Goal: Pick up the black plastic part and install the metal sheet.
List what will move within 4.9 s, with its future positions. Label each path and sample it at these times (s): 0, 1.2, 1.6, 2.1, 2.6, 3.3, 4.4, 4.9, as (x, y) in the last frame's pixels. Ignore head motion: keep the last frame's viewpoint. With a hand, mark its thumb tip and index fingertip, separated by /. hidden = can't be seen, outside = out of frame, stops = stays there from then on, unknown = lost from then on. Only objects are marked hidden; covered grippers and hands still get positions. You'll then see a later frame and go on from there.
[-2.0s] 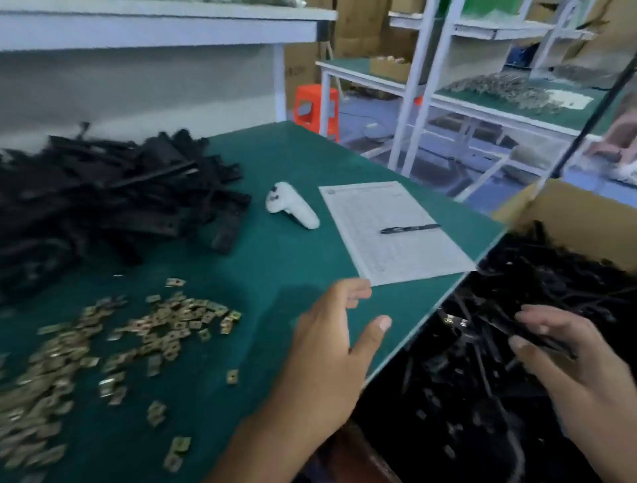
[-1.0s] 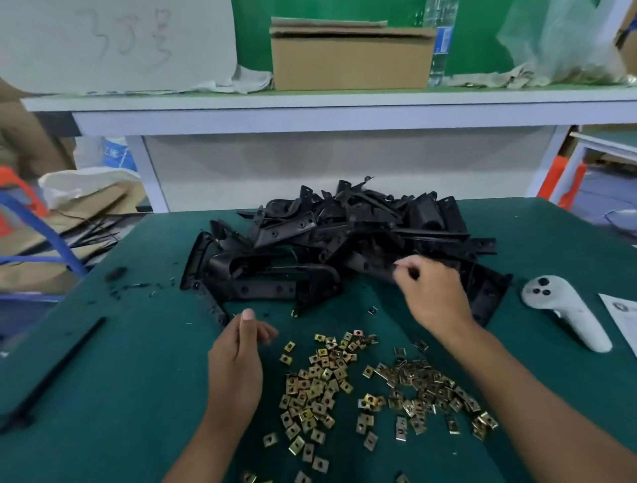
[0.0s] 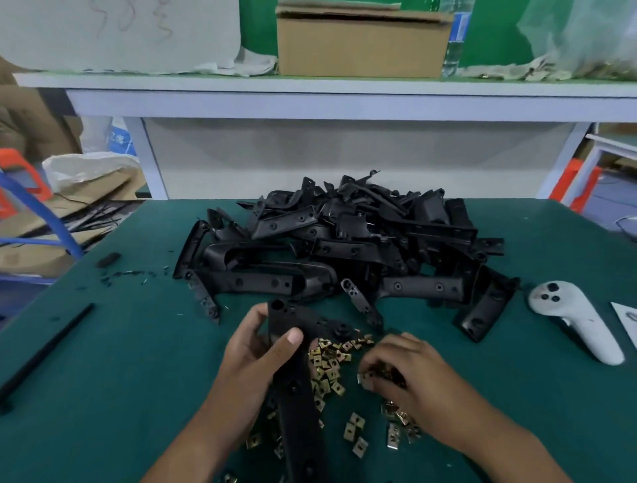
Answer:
black plastic part: (297, 373) (333, 409) (347, 427) (347, 432) (339, 424) (309, 400) (312, 418) (313, 422)
brass metal clip: (362, 378) (378, 334) (370, 349) (363, 362) (347, 355) (315, 337) (323, 349) (323, 347)
brass metal clip: hidden hidden hidden hidden hidden (374, 339) (362, 362) (358, 364)
left hand: (302, 331)/(299, 320) (344, 372)/(339, 363) (351, 374)/(357, 371) (356, 379)/(359, 371) (343, 362)/(346, 363) (341, 368)/(337, 347) (356, 396)/(329, 367) (356, 386)/(337, 363)
right hand: (360, 383)/(358, 374) (381, 331)/(370, 323) (379, 339)/(361, 331) (364, 352)/(353, 347) (391, 336)/(344, 338) (381, 336)/(362, 328) (370, 364)/(362, 354) (371, 362)/(354, 356)

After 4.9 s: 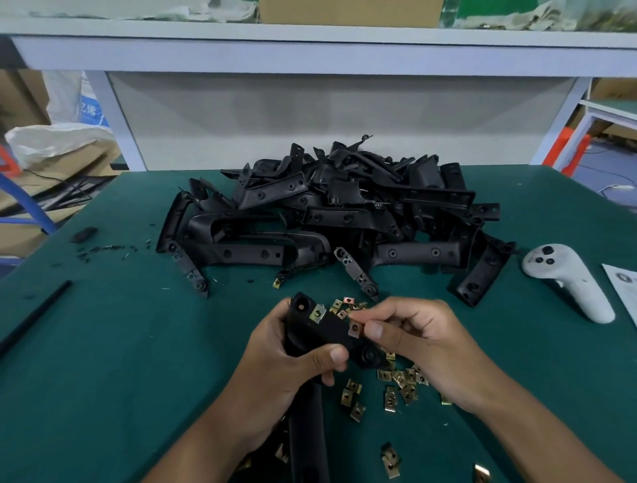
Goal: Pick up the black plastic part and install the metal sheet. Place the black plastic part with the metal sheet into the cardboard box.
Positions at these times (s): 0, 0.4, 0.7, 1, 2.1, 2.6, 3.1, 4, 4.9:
black plastic part: (237, 253) (237, 253) (237, 253) (237, 253) (237, 253) (237, 253) (237, 253) (237, 253) (277, 255)
brass metal clip: (317, 314) (312, 306) (311, 306) (310, 307) outside hidden hidden hidden hidden
brass metal clip: (354, 329) (349, 316) (347, 318) (345, 324) outside hidden hidden hidden hidden
left hand: (353, 351)/(332, 329) (349, 336)/(319, 320) (346, 338)/(317, 319) (343, 332)/(322, 315) outside outside/(571, 458) (344, 399)/(287, 398) (267, 295)/(258, 283) (238, 256)/(208, 230)
right hand: (369, 327)/(350, 321) (355, 338)/(342, 304) (350, 334)/(345, 309) (347, 337)/(340, 311) unknown

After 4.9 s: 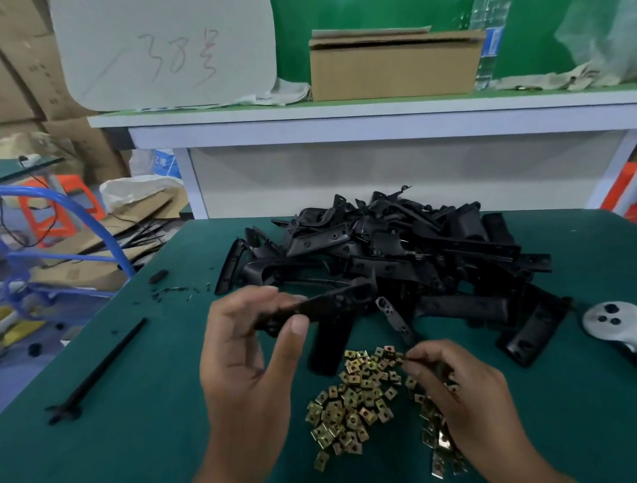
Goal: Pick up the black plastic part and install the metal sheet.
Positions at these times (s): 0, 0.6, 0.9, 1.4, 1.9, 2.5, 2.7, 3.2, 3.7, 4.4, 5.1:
black plastic part: (328, 314) (418, 450) (406, 427) (403, 425) (410, 426) (412, 426) (411, 424) (391, 391) (366, 378) (376, 400) (375, 403)
brass metal clip: (403, 359) (411, 363) (408, 373) (406, 375) (408, 375) (405, 382) (406, 386) (378, 369) (356, 364) (369, 380) (372, 382)
left hand: (301, 320)/(277, 296) (426, 442)/(403, 378) (413, 425)/(388, 372) (410, 418)/(384, 366) (414, 416)/(385, 365) (414, 419)/(391, 371) (408, 417)/(386, 374) (386, 388)/(362, 355) (376, 388)/(369, 357) (410, 424)/(376, 367) (406, 427)/(379, 372)
right hand: (404, 371)/(404, 365) (415, 363)/(404, 350) (409, 374)/(407, 368) (413, 372)/(403, 366) (418, 371)/(409, 366) (414, 380)/(404, 373) (417, 382)/(400, 373) (420, 358)/(404, 348) (409, 378)/(405, 376) (419, 360)/(410, 353) (405, 383)/(412, 371)

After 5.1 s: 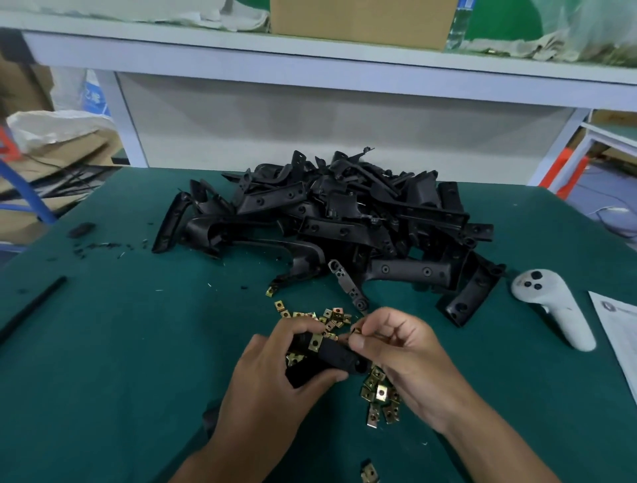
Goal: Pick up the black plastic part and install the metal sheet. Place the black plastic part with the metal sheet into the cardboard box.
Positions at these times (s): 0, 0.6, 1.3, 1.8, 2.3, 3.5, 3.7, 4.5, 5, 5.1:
black plastic part: (318, 362) (317, 361) (300, 340) (321, 354) outside hidden hidden hidden hidden hidden
black plastic part: (403, 272) (403, 272) (403, 272) (403, 272) (403, 272) (403, 272) (410, 271) (332, 307) (225, 340) (250, 335)
brass metal clip: (316, 343) (317, 347) (290, 328) (312, 319) outside hidden hidden hidden hidden hidden
brass metal clip: (355, 332) (351, 352) (328, 333) (351, 314) outside hidden hidden hidden hidden hidden
left hand: (345, 384)/(323, 333) (348, 385)/(331, 338) (336, 359)/(305, 320) (326, 339)/(314, 316) outside (247, 315)/(277, 337) (246, 312)/(275, 337) (301, 345)/(250, 275) (238, 305)/(224, 273) (240, 300)/(262, 280)
right hand: (347, 343)/(356, 332) (353, 344)/(354, 343) (331, 357)/(327, 319) (358, 328)/(351, 298) outside (385, 316)/(386, 304) (341, 291)/(363, 273) (363, 298)/(331, 299) (338, 330)/(326, 313) (330, 368)/(325, 331)

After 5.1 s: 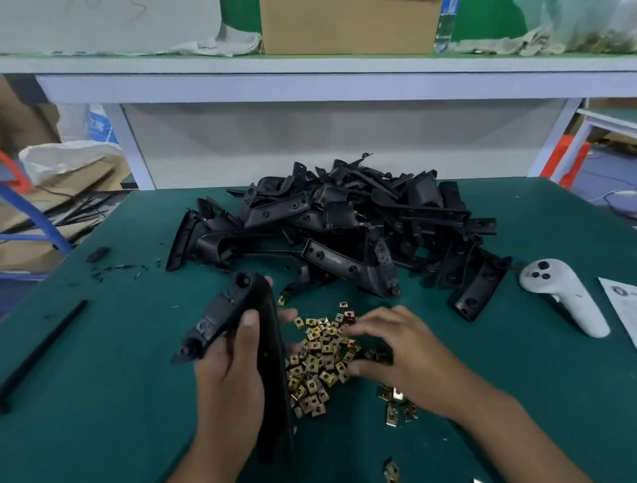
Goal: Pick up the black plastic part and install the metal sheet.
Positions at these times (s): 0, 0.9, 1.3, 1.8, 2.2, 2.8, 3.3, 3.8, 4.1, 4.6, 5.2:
black plastic part: (267, 344) (321, 377) (332, 377) (367, 416) (370, 435) (369, 438) (351, 445) (331, 420) (332, 415) (308, 374) (325, 386)
brass metal clip: hidden (365, 308) (365, 309) (361, 346) (357, 375) (358, 377) (363, 380) (340, 352) (335, 347) (283, 315) (305, 326)
brass metal clip: hidden hidden hidden hidden hidden hidden hidden hidden hidden (362, 347) (376, 316)
left hand: (254, 310)/(273, 291) (271, 334)/(287, 351) (319, 339)/(352, 355) (366, 386)/(378, 399) (372, 399)/(373, 414) (374, 399)/(369, 423) (380, 410)/(380, 399) (354, 376)/(340, 327) (345, 370)/(339, 336) (295, 333)/(296, 306) (318, 352)/(314, 318)
right hand: (345, 371)/(338, 335) (368, 314)/(355, 298) (370, 310)/(358, 300) (364, 344)/(357, 340) (353, 368)/(355, 366) (357, 369)/(359, 370) (361, 374)/(359, 374) (353, 348)/(338, 338) (367, 323)/(358, 323) (356, 352)/(359, 343) (374, 315)/(376, 311)

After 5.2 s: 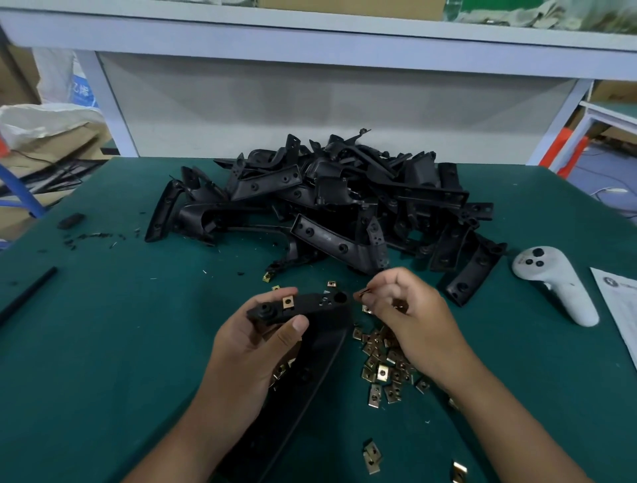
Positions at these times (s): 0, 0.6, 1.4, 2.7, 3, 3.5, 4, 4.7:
black plastic part: (307, 364) (319, 382) (312, 399) (299, 381) (300, 382) (301, 380) (301, 379) (350, 390)
brass metal clip: (289, 302) (313, 326) (314, 340) (289, 319) (294, 322) (292, 321) (291, 320) (342, 317)
brass metal clip: (364, 295) (369, 283) (356, 324) (328, 305) (333, 314) (332, 314) (331, 315) (390, 311)
left hand: (301, 328)/(299, 294) (329, 347)/(323, 317) (340, 364)/(333, 330) (324, 335)/(311, 304) (326, 340)/(313, 310) (317, 345)/(307, 317) (325, 335)/(308, 311) (361, 343)/(359, 305)
right hand: (363, 293)/(365, 290) (376, 280)/(363, 281) (351, 309)/(341, 311) (335, 343)/(332, 282) (333, 334)/(329, 299) (333, 329)/(327, 301) (331, 323)/(323, 300) (391, 326)/(386, 292)

